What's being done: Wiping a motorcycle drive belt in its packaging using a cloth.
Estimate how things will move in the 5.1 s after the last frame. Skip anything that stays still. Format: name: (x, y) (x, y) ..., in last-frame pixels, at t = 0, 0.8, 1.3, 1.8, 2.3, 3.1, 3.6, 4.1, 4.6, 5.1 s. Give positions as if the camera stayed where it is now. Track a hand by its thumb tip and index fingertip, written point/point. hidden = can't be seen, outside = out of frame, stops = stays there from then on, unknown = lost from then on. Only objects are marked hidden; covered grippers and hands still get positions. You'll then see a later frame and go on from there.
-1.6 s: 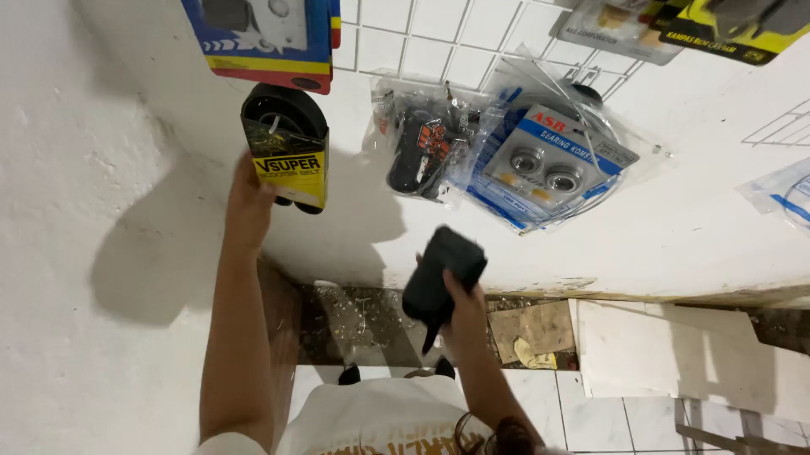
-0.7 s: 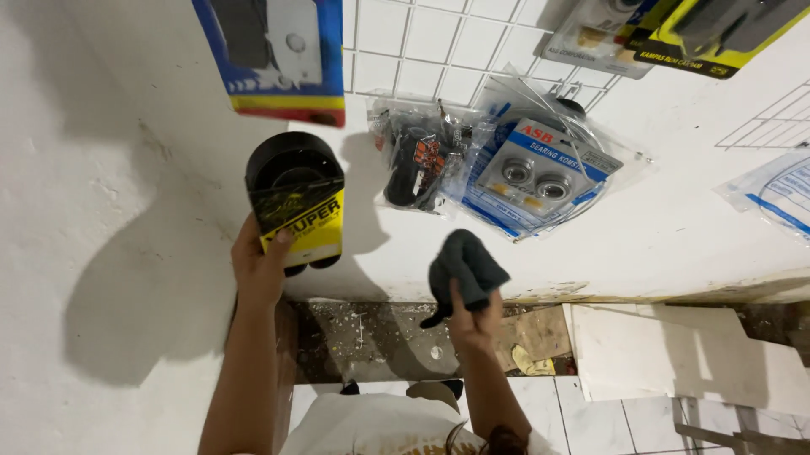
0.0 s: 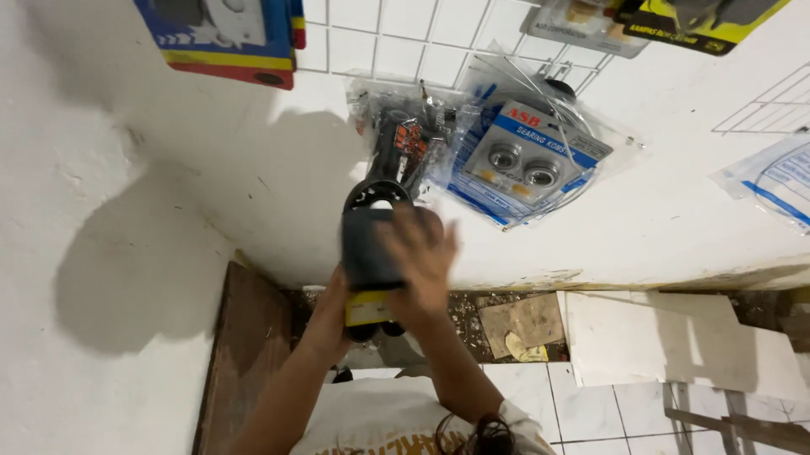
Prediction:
drive belt in yellow and black packaging: (377, 263) (374, 250) (383, 270) (378, 261) (378, 270) (374, 266) (382, 276) (390, 287) stops
dark grey folded cloth: (385, 246) (380, 272) (389, 265) (379, 284) (389, 280) (376, 283) (392, 269) (414, 253) (414, 254) (409, 263)
left hand: (341, 270)/(367, 254) (331, 271)/(368, 267) (352, 286)/(379, 284) (344, 280)/(370, 275) (339, 282)/(371, 277) (335, 285)/(362, 277) (339, 286)/(372, 279) (348, 290)/(380, 293) (351, 296)/(381, 287) (352, 295)/(384, 291)
right hand: (393, 261)/(391, 225) (379, 303)/(375, 261) (392, 294)/(380, 256) (389, 303)/(367, 282) (394, 297)/(371, 284) (381, 301)/(358, 289) (390, 291)/(371, 278) (407, 275)/(391, 260) (404, 273)/(402, 256) (414, 287)/(395, 272)

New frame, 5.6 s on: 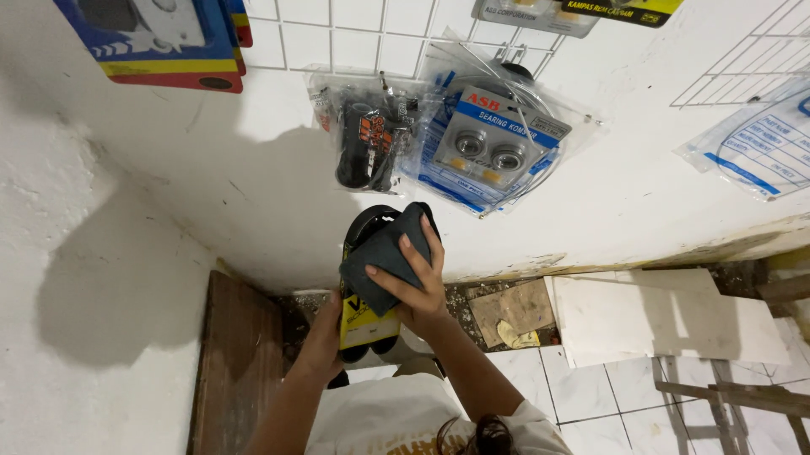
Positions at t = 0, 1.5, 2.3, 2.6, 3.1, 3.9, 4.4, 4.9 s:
dark grey folded cloth: (390, 257) (398, 229) (386, 256) (384, 270) (402, 252) (398, 251) (401, 247) (385, 253)
left hand: (332, 291)/(370, 288) (337, 286)/(367, 283) (331, 287)/(363, 280) (333, 284)/(365, 281) (342, 287)/(378, 291) (332, 289)/(362, 283) (331, 293)/(359, 288) (318, 299)/(345, 289)
right hand: (383, 280)/(371, 270) (386, 263)/(373, 232) (373, 294)/(355, 267) (374, 307)/(358, 279) (387, 284)/(376, 255) (385, 287)/(367, 254) (377, 278)/(370, 248) (375, 285)/(354, 264)

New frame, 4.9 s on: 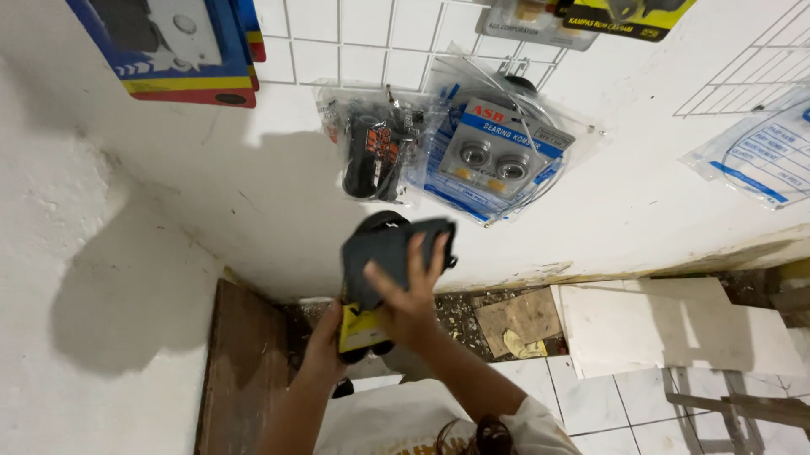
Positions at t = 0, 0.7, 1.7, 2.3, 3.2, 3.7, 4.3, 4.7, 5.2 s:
drive belt in yellow and black packaging: (375, 287) (379, 283) (369, 262) (367, 257) (375, 265) (357, 250) (364, 246) (349, 241) (335, 237)
dark grey folded cloth: (394, 260) (393, 259) (380, 237) (373, 258) (390, 264) (379, 294) (382, 287) (366, 314) (362, 316)
left hand: (327, 306)/(353, 297) (343, 299)/(373, 295) (331, 279)/(362, 275) (329, 279)/(356, 271) (330, 284)/(365, 281) (315, 275)/(357, 267) (320, 266)/(370, 263) (306, 261)/(355, 250) (294, 255)/(345, 240)
right hand: (383, 292)/(363, 270) (379, 293)/(366, 263) (366, 271)/(355, 241) (358, 290)/(348, 261) (368, 295)/(365, 266) (374, 328)/(353, 308) (368, 321)/(354, 299) (363, 346)/(339, 334) (360, 352)/(336, 337)

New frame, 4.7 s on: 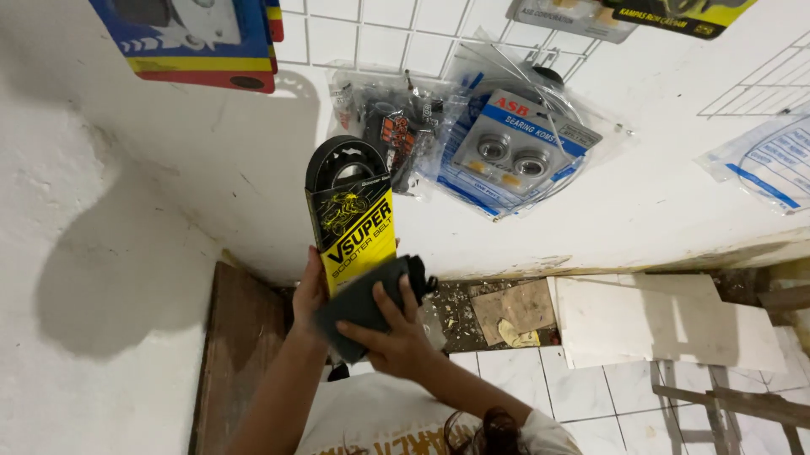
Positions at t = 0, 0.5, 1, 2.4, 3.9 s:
drive belt in yellow and black packaging: (354, 230) (341, 226) (342, 221) (377, 256) (366, 258)
dark grey folded cloth: (370, 306) (365, 308) (361, 306) (393, 258) (374, 311)
left hand: (309, 250)/(360, 240) (297, 244)/(351, 229) (304, 238)/(355, 228) (337, 277)/(364, 265) (323, 271)/(368, 267)
right hand: (366, 338)/(343, 326) (362, 344)/(339, 329) (359, 340)/(339, 323) (374, 290)/(368, 265) (369, 338)/(350, 319)

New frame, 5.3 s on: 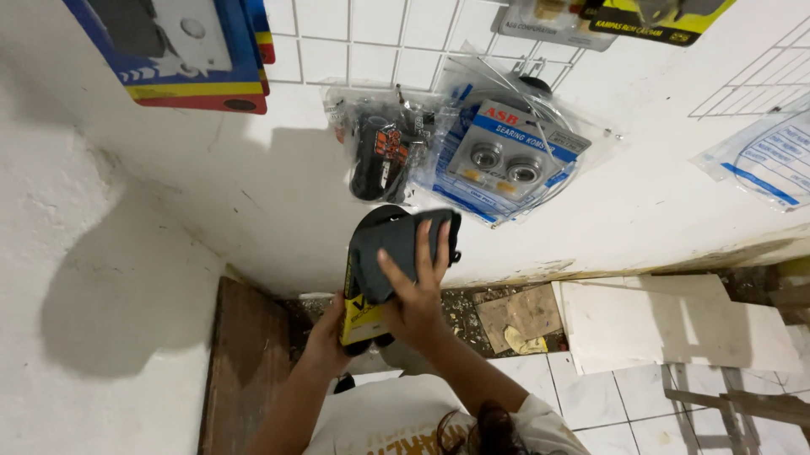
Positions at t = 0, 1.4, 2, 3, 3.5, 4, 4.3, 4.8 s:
drive belt in yellow and black packaging: (375, 281) (367, 264) (364, 275) (381, 266) (360, 267) (313, 272) (307, 288) (292, 291)
dark grey folded cloth: (400, 253) (384, 296) (376, 292) (401, 247) (387, 235) (315, 279) (298, 276) (262, 299)
left hand: (336, 297)/(366, 289) (327, 282)/(357, 274) (320, 295)/(352, 287) (343, 288)/(372, 285) (321, 278)/(349, 267) (268, 288)/(297, 278) (258, 301)/(287, 290) (256, 306)/(290, 302)
right hand: (390, 286)/(380, 254) (376, 326)/(365, 300) (362, 324)/(353, 296) (396, 282)/(380, 253) (373, 268)/(363, 235) (296, 309)/(287, 277) (282, 308)/(264, 274) (245, 329)/(221, 301)

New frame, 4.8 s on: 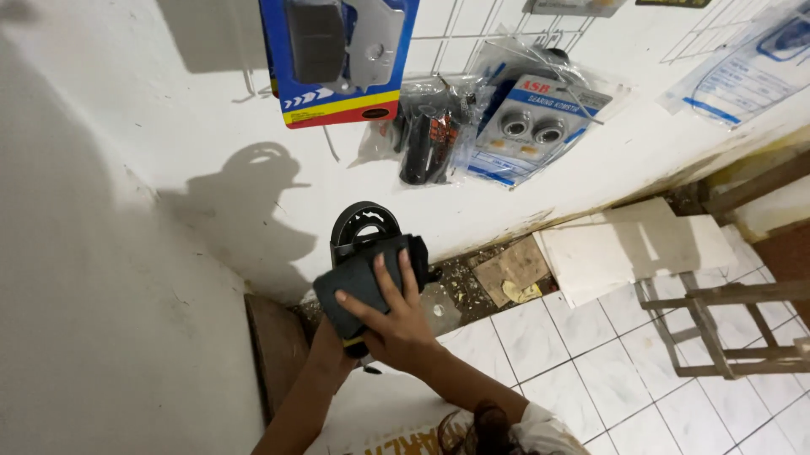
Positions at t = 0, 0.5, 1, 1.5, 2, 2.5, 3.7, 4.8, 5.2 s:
drive belt in yellow and black packaging: (364, 277) (374, 284) (378, 287) (383, 283) (376, 277) (362, 282) (370, 279) (370, 270) (380, 288)
dark grey folded cloth: (370, 283) (392, 267) (396, 260) (405, 257) (396, 265) (384, 271) (386, 271) (390, 273) (402, 269)
left hand: (339, 298)/(364, 287) (340, 301)/(365, 289) (336, 302)/(370, 295) (344, 303)/(371, 293) (340, 298)/(361, 288) (326, 310)/(350, 293) (336, 300)/(359, 290) (334, 299)/(359, 277) (346, 306)/(370, 284)
right hand: (358, 314)/(341, 293) (372, 301)/(362, 274) (381, 294)/(365, 268) (381, 288)/(374, 260) (379, 299)/(370, 270) (366, 307)/(359, 278) (366, 305)/(361, 276) (379, 306)/(366, 285) (384, 296)/(377, 273)

